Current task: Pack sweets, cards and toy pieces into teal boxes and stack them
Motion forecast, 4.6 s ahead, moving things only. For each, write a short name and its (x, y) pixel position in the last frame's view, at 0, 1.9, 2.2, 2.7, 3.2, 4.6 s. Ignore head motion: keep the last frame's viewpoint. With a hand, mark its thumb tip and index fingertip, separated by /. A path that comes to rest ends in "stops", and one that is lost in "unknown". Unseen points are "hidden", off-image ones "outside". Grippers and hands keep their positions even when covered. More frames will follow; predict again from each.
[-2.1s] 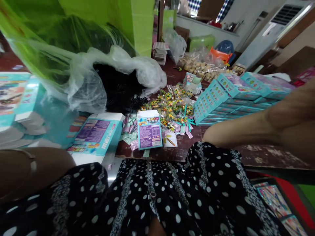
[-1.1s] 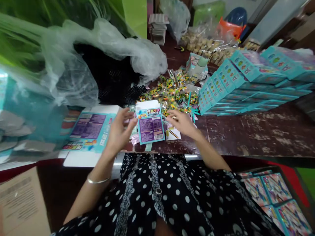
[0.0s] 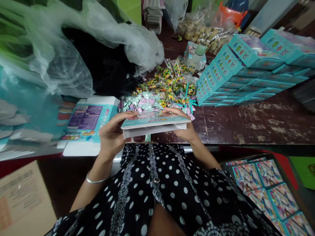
teal box with purple label: (155, 123) (147, 130) (142, 120) (145, 124) (146, 122) (152, 135)
clear bag of colourful toy pieces: hidden hidden (174, 90) (160, 108) hidden hidden
left hand: (139, 126)/(136, 117) (135, 118)/(136, 116) (132, 114)/(131, 109) (137, 119)/(135, 109) (137, 116)/(136, 110) (140, 113)/(136, 117)
right hand: (164, 127)/(162, 111) (154, 111)/(152, 112) (180, 93)/(180, 94) (163, 101)/(157, 97) (149, 104)/(147, 106) (160, 114)/(164, 114)

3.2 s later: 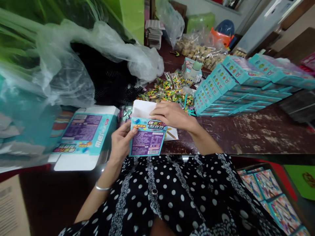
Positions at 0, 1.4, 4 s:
teal box with purple label: (147, 134) (152, 147) (258, 62)
left hand: (138, 127)/(136, 121) (140, 124)/(136, 127) (114, 130)/(101, 129)
right hand: (150, 116)/(148, 117) (160, 125)/(164, 124) (268, 78)/(260, 75)

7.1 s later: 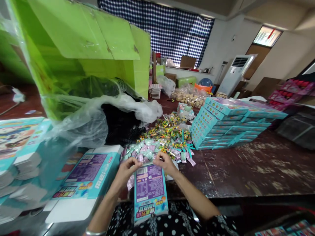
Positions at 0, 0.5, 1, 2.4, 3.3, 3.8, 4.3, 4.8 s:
teal box with purple label: (150, 188) (148, 185) (147, 182) (117, 216) (120, 208) (118, 212) stops
white picture card: hidden hidden hidden (179, 187) (183, 177) (179, 182) (182, 178) (182, 175)
left hand: (142, 162)/(137, 167) (141, 160)/(141, 161) (134, 165)/(134, 162) (125, 187)/(122, 184) (127, 182)/(123, 180) (125, 182)/(121, 181) stops
right hand: (152, 161)/(156, 162) (149, 160)/(146, 163) (154, 172)/(150, 156) (182, 202)/(176, 186) (178, 223)/(172, 213) (181, 198)/(177, 192) (187, 183)/(181, 181) (184, 178)/(185, 180)

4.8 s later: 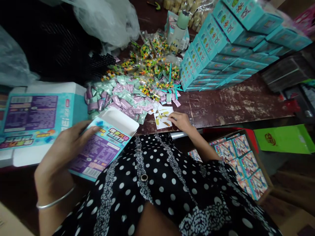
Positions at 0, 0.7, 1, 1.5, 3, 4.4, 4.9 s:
teal box with purple label: (103, 147) (107, 142) (100, 146) (103, 143) (105, 129) (112, 124) (122, 119)
white picture card: (166, 115) (129, 106) (143, 107) (141, 112) hidden hidden hidden
teal plastic toy tool: hidden hidden hidden hidden (178, 89) (126, 59) (148, 72)
black plastic grid piece: hidden hidden hidden hidden hidden (102, 51) (126, 93)
left hand: (98, 125)/(96, 125) (100, 122)/(100, 121) (89, 125)/(88, 128) (94, 124)/(93, 125) (89, 112)/(83, 120) (97, 106)/(99, 110) (108, 103)/(109, 105)
right hand: (168, 117)/(168, 119) (132, 98)/(130, 89) (139, 101)/(138, 99) (140, 106)/(140, 105) (176, 93)/(178, 96) (125, 61)/(123, 58) (135, 91)/(143, 86)

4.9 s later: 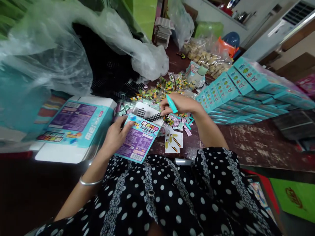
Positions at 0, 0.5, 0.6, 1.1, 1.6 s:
teal box with purple label: (138, 136) (138, 135) (137, 133) (134, 137) (145, 137)
clear bag of colourful toy pieces: hidden hidden hidden (176, 111) (174, 93)
left hand: (133, 121)/(131, 121) (130, 120)/(129, 120) (127, 120)/(126, 120) (127, 124)/(126, 126) (139, 124)/(137, 123)
right hand: (157, 116)/(164, 113) (145, 117)/(145, 118) (150, 99)/(145, 99) (177, 117)/(174, 110) (170, 97)/(173, 87)

